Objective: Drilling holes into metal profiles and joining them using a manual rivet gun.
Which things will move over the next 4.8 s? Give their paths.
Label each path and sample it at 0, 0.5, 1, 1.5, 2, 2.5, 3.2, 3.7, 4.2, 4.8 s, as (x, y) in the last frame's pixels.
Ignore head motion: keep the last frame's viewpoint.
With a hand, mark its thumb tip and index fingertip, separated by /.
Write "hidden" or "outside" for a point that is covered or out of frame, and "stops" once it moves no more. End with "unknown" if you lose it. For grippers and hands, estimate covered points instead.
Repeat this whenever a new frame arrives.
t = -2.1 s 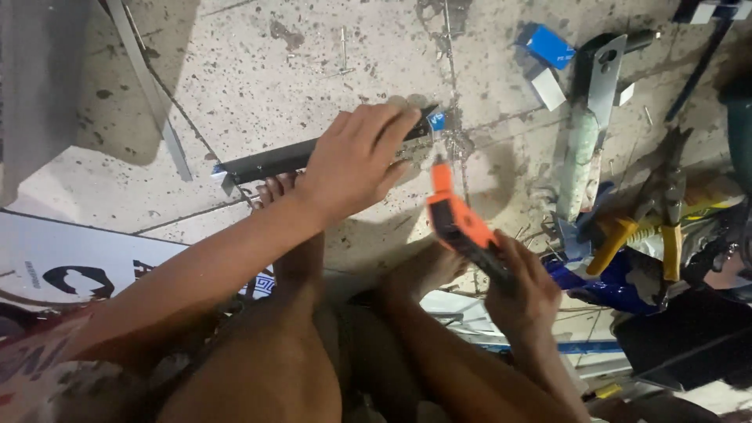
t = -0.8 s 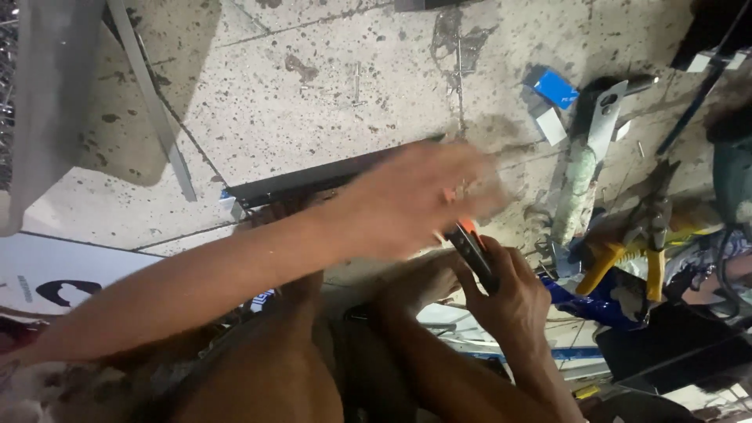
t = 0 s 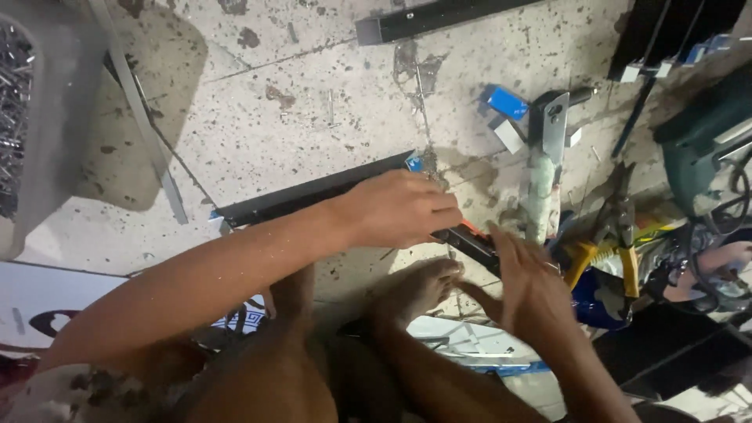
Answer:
orange and black rivet gun: (472, 243) (472, 241) (477, 229) (455, 233) (446, 225) (438, 226) (451, 264) (447, 243) (434, 234) (440, 250)
black metal profile with blue end brackets: (317, 189) (317, 189) (317, 189) (321, 194) (314, 193) (319, 195) (317, 197) (317, 197) (314, 202) (320, 210)
left hand: (434, 226)/(453, 221) (435, 223)/(460, 214) (444, 225)/(459, 213) (383, 183)/(389, 174) (385, 181)/(384, 171) (382, 186)/(380, 174) (429, 230)/(427, 232) (425, 235)/(463, 224) (384, 197)/(374, 188) (390, 207)/(389, 187)
right hand: (463, 289)/(492, 231) (493, 311)/(514, 268) (499, 250)/(509, 221) (512, 304)/(511, 250) (490, 246)/(490, 200) (430, 260)/(454, 243) (478, 340)/(513, 249) (457, 249)/(469, 235) (488, 280)/(475, 221) (460, 295)/(478, 253)

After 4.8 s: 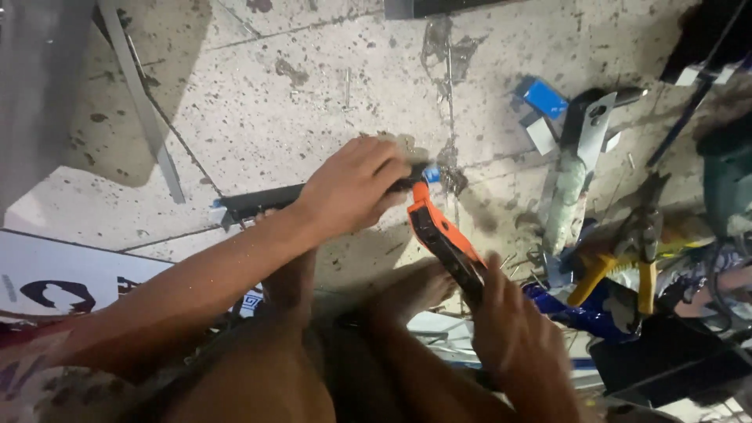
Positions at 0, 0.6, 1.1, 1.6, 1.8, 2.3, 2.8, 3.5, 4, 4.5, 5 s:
orange and black rivet gun: (451, 246) (465, 245) (452, 235) (448, 242) (470, 261) (467, 246) (451, 235) (478, 264) (480, 250) (485, 244) (475, 232)
left hand: (402, 197)/(402, 175) (400, 191)/(394, 175) (400, 187)/(395, 168) (431, 237)/(476, 202) (453, 226)/(462, 232) (449, 219)/(473, 224) (409, 191)/(383, 181) (463, 227)/(463, 238) (467, 218)/(474, 231) (453, 234)/(470, 228) (386, 191)/(386, 171)
right hand: (468, 295)/(491, 251) (512, 308)/(512, 280) (458, 264)/(480, 240) (449, 257)/(464, 251) (455, 270)/(492, 233) (469, 256)/(489, 244) (477, 276)/(499, 231) (472, 284)/(508, 247) (477, 263)/(499, 253) (477, 272)/(497, 239) (562, 251)/(532, 209)

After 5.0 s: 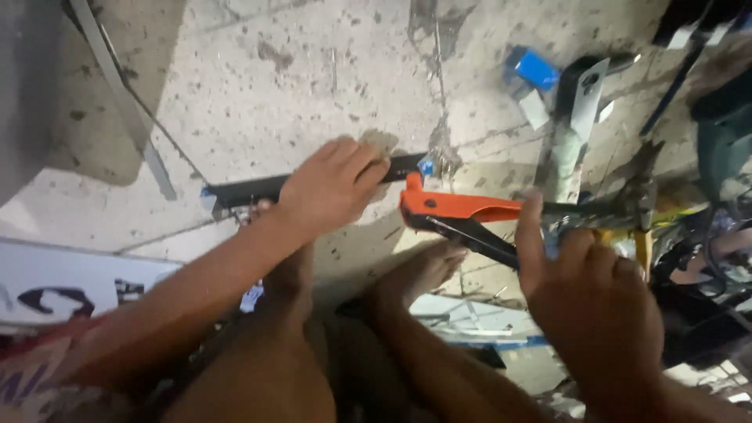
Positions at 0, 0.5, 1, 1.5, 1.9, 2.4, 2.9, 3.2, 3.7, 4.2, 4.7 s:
orange and black rivet gun: (475, 219) (479, 208) (486, 207) (493, 205) (497, 208) (465, 230) (440, 225) (436, 219) (439, 222) (444, 230) (437, 219)
left hand: (384, 183)/(382, 164) (382, 183)/(392, 161) (447, 186)/(471, 192) (464, 216)/(477, 197) (464, 213)/(473, 199) (382, 187)/(374, 168) (376, 186)/(373, 173) (389, 194)/(380, 179) (468, 206)/(459, 221) (459, 201)/(452, 213) (460, 192)/(458, 216)
right hand: (561, 233)/(529, 193) (507, 221)/(522, 202) (520, 284)/(523, 228) (527, 238)/(541, 202) (516, 212)/(536, 198) (526, 286)/(536, 250) (436, 259)/(453, 254) (432, 250)/(448, 250) (441, 291)/(459, 257) (464, 345)/(466, 309) (438, 259)/(457, 266)

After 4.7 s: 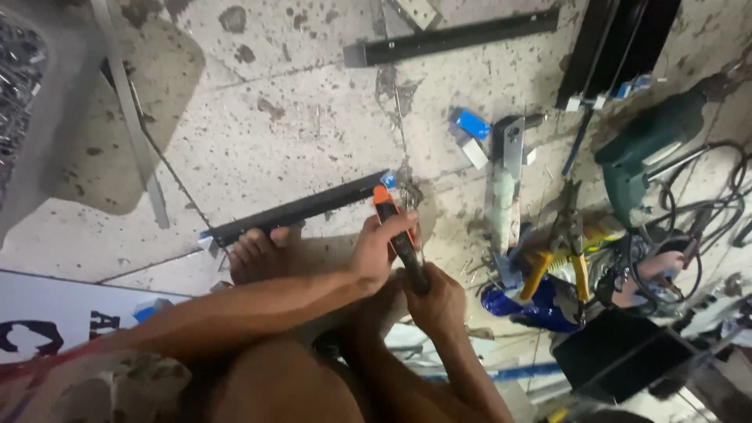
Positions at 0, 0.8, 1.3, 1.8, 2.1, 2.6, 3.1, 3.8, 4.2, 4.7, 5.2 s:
orange and black rivet gun: (401, 239) (403, 240) (400, 232) (402, 231) (405, 239) (404, 233) (407, 236) (471, 257) (498, 287) (454, 276) (462, 281)
black metal profile with blue end brackets: (298, 210) (298, 210) (298, 210) (298, 210) (298, 210) (298, 210) (298, 210) (298, 210) (309, 206) (175, 159) (260, 168)
left hand: (416, 212)/(416, 232) (417, 209)/(414, 223) (418, 203)/(415, 220) (417, 201)/(415, 214) (415, 207)/(415, 221) (416, 203)/(415, 218) (417, 206)/(415, 222) (429, 277)/(426, 256) (369, 227)/(361, 195) (320, 164)/(342, 120) (384, 187)/(386, 131)
right hand: (404, 277)/(421, 283) (426, 296)/(440, 292) (402, 269)/(424, 267) (401, 275)/(419, 262) (415, 289)/(437, 281) (408, 268)/(428, 269) (404, 294)/(435, 248) (465, 299)/(475, 288) (488, 331)/(510, 305) (443, 301)/(462, 295) (464, 290)/(475, 293)

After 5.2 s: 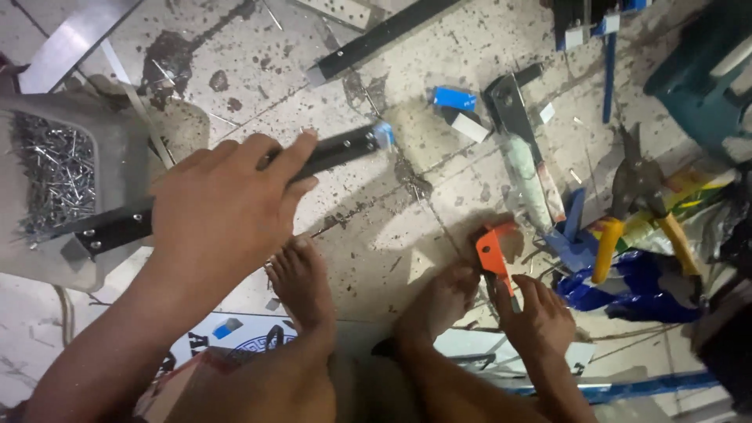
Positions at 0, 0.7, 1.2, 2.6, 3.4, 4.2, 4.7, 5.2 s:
black metal profile with blue end brackets: (229, 188) (258, 208) (273, 215) (394, 228) outside outside stops
black metal profile with gray end bracket: (394, 28) (394, 28) (394, 28) (394, 28) (394, 28) (394, 28) (394, 28) (354, 110)
left hand: (309, 177)/(304, 128) (283, 190)/(338, 177) (314, 207)/(340, 183) (367, 243)/(362, 215) (342, 236)/(348, 207) (350, 267)/(351, 250) (361, 137)/(346, 159) unknown
right hand: (498, 280)/(515, 282) (487, 273)/(499, 272) (487, 268)/(498, 271) (498, 252)/(507, 223) outside outside (431, 288)/(434, 281) (433, 279)/(438, 277)

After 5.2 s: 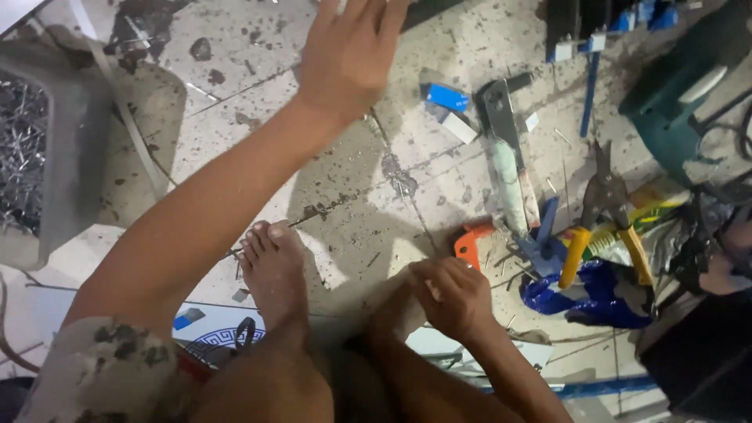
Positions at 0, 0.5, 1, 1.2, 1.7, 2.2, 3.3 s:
black metal profile with gray end bracket: (348, 93) (302, 162) (308, 169) stops
hand saw with wrapped handle and hammer bundle: (505, 154) (505, 154) (505, 154) (505, 154) (723, 263) (591, 194) (574, 191)
right hand: (410, 274)/(415, 271) (408, 241)/(408, 235) (453, 231)/(450, 225) (494, 185)/(537, 164) (682, 229)/outside (553, 211)/(590, 220) (427, 235)/(438, 233)

